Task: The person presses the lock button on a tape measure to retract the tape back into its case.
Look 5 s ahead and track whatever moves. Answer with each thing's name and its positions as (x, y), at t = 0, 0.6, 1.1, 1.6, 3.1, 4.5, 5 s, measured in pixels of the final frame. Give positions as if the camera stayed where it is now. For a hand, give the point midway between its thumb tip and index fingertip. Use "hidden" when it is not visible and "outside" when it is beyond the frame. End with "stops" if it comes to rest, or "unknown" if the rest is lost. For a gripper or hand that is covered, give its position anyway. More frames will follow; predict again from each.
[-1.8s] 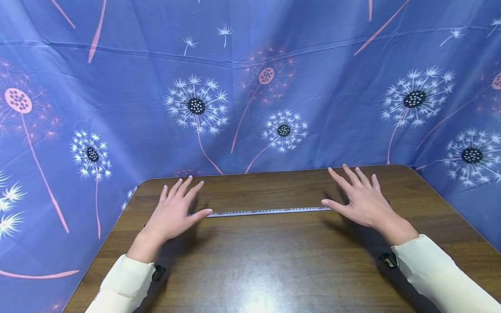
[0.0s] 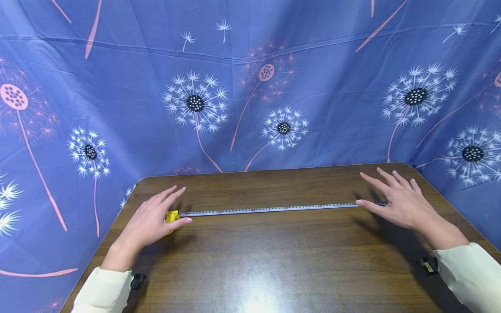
left hand: (190, 204) (186, 211) (184, 214) (183, 216) (180, 222) stops
right hand: (368, 188) (375, 191) (380, 194) (384, 197) (390, 207) stops

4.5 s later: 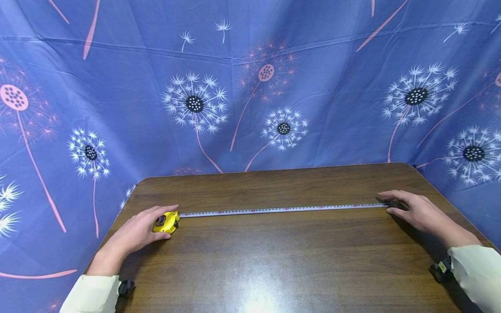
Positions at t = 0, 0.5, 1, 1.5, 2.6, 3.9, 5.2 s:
yellow tape measure: (166, 223) (166, 223) (166, 223) (166, 223) (160, 218) (157, 215) (156, 215)
left hand: (176, 223) (176, 223) (176, 223) (176, 225) (169, 219) stops
right hand: (391, 205) (391, 204) (391, 203) (391, 202) (398, 195) (406, 192) (405, 191)

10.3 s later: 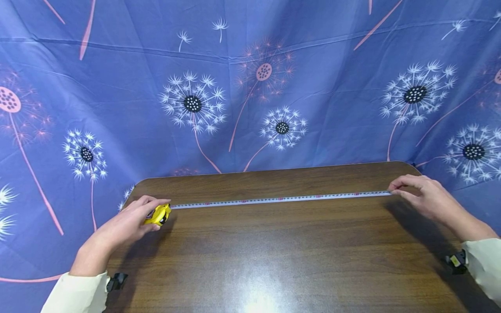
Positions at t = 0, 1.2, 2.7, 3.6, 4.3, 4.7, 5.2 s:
yellow tape measure: (157, 215) (160, 216) (163, 217) (169, 217) (170, 216) stops
left hand: (166, 215) (170, 217) (174, 219) (179, 218) stops
right hand: (400, 193) (392, 196) (374, 197) (369, 196) (363, 195) (361, 196) (358, 196)

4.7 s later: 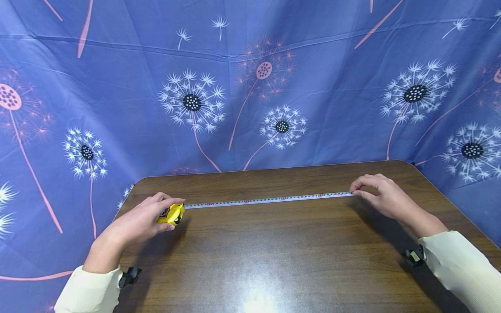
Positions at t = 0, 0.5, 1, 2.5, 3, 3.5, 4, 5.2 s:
yellow tape measure: (171, 215) (174, 215) (175, 216) (183, 218) (187, 218) (188, 218) (189, 218) (193, 217)
left hand: (182, 216) (183, 216) (185, 217) (195, 219) (197, 219) (199, 219) (199, 219) (203, 218)
right hand: (360, 195) (357, 195) (355, 196) (351, 198) (348, 198) (344, 198) (341, 197) (333, 197)

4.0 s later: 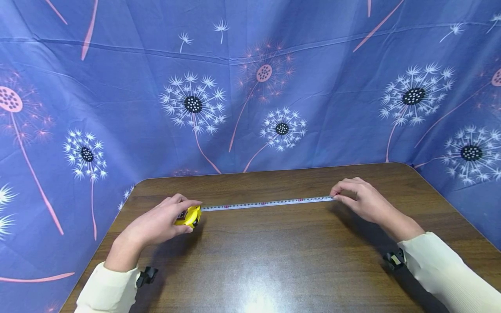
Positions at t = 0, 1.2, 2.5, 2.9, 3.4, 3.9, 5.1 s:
yellow tape measure: (189, 217) (193, 216) (197, 217) (198, 217) (199, 216) (202, 216) (208, 215)
left hand: (199, 218) (203, 218) (207, 218) (208, 218) (210, 218) (212, 217) (219, 217)
right hand: (340, 198) (332, 198) (325, 201) (323, 201) (321, 202) (318, 203) (310, 205)

